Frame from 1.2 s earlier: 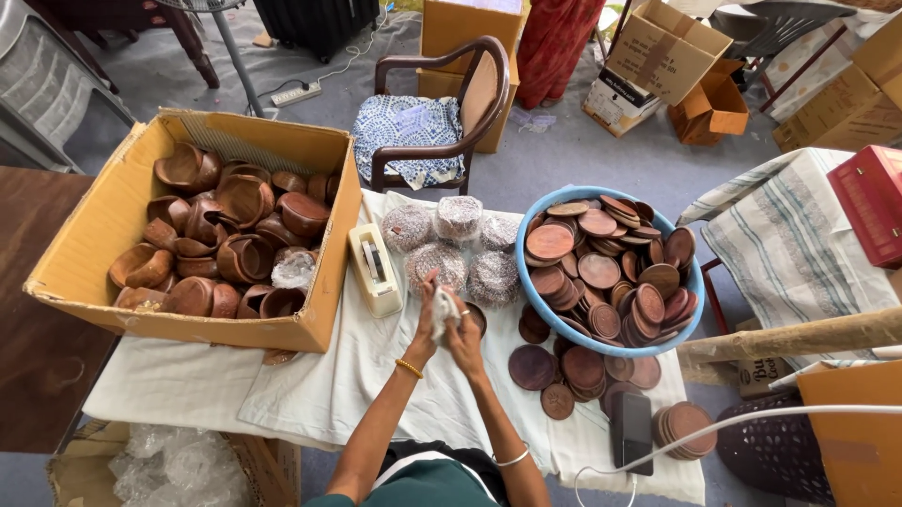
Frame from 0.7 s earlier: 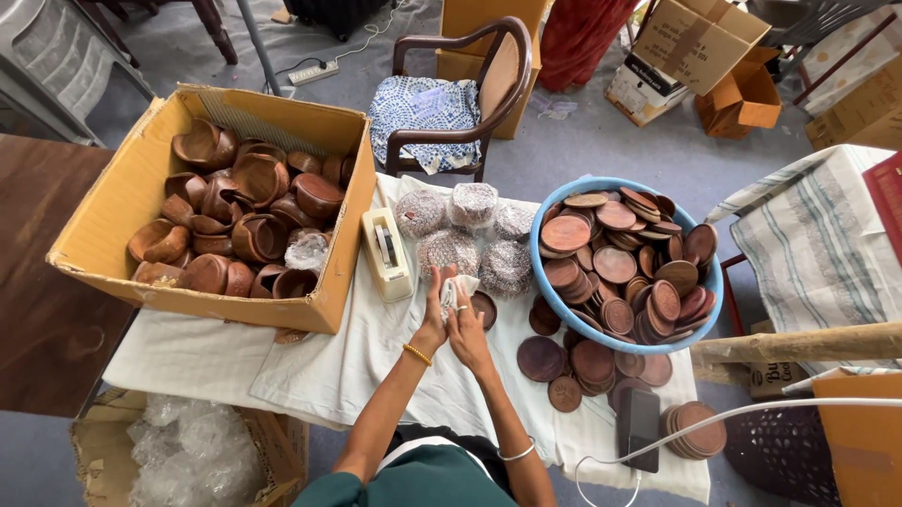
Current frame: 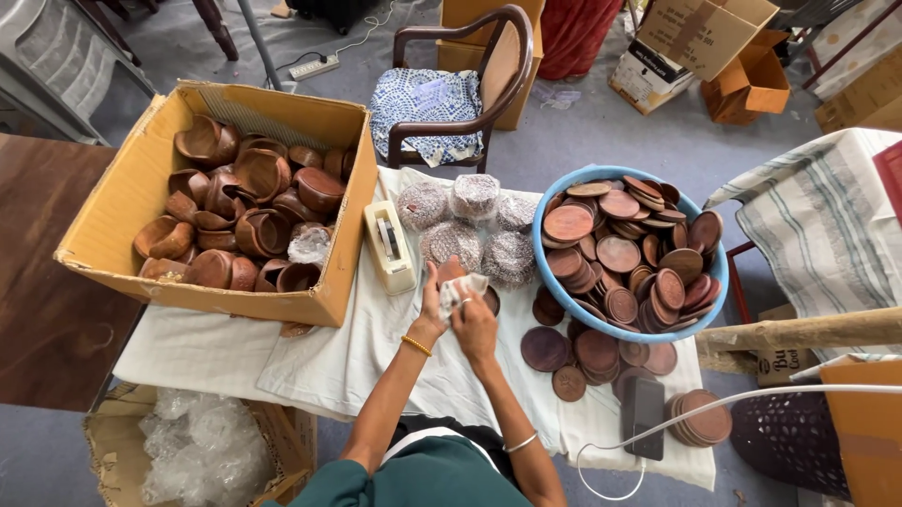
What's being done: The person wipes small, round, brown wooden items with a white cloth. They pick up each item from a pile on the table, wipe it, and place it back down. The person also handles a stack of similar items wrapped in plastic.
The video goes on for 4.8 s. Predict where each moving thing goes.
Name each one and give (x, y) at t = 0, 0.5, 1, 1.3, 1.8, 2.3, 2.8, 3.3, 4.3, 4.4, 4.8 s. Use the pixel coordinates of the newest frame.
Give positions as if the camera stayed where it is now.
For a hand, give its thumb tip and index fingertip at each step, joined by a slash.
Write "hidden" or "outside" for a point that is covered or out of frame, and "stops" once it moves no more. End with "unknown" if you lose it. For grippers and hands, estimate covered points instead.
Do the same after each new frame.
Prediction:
white cloth: (462, 292) (470, 284) (459, 286) (474, 278) (457, 282) (459, 296) (483, 284) (473, 280) (461, 296) (451, 295) (468, 292)
round wooden coaster: (450, 277) (456, 291) (454, 294) (453, 295) (457, 293) (461, 291) (465, 289) (459, 298) (452, 300) stops
left hand: (427, 261)/(461, 263) (459, 274)/(465, 266) (436, 261)/(484, 272) (440, 265)/(473, 270) (438, 264)/(473, 273) (433, 269)/(450, 271) (459, 267)/(483, 269) (451, 271)/(474, 276) (442, 270)/(459, 273) (436, 268)/(471, 287) (430, 266)/(470, 281)
right hand: (455, 307)/(459, 283) (468, 292)/(470, 264) (438, 310)/(450, 276) (462, 290)/(467, 268) (442, 304)/(445, 278) (447, 304)/(453, 284) (475, 292)/(481, 270) (463, 293)/(464, 272) (448, 312)/(448, 290) (439, 313)/(438, 291) (461, 299)/(460, 282)

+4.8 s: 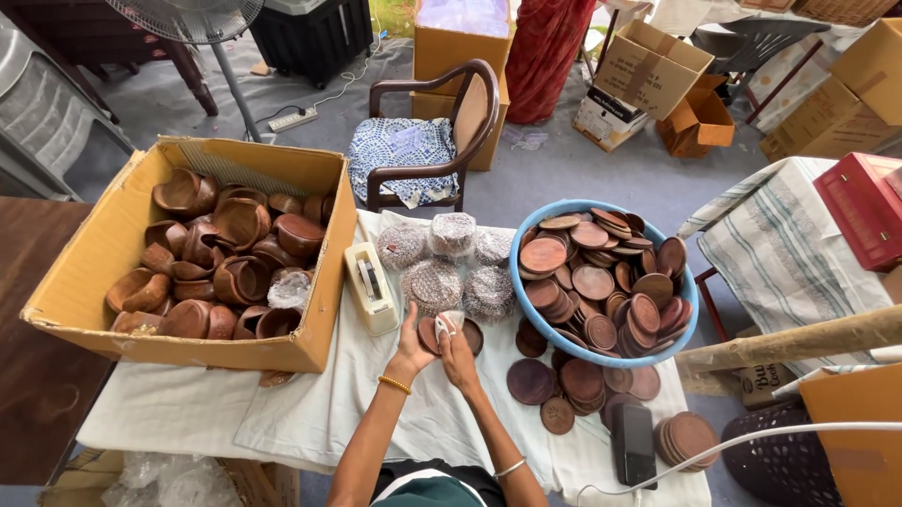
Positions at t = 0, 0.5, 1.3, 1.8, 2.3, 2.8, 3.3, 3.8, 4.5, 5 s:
white cloth: (450, 324) (436, 321) (451, 328) (455, 329) (455, 335) (435, 332) (448, 328) (479, 324) (561, 384) (561, 384)
round wooden coaster: (431, 335) (434, 329) (438, 318) (443, 324) (443, 340) (429, 330) (443, 339) (457, 349) (465, 353) (478, 339)
left hand: (411, 300)/(451, 314) (413, 307)/(454, 313) (424, 301)/(429, 313) (429, 306)/(437, 309) (445, 333)/(448, 323) (419, 308)/(445, 305) (423, 305)/(443, 301) (448, 321)/(479, 331) (458, 341)/(456, 340) (417, 383)/(413, 370)
right hand: (442, 331)/(441, 315) (429, 338)/(431, 316) (455, 328)/(461, 309) (462, 328)/(462, 314) (451, 340)/(457, 316) (435, 343)/(432, 320) (432, 347)/(436, 321) (471, 332)/(472, 316) (478, 357)/(480, 353) (492, 342)/(496, 347)

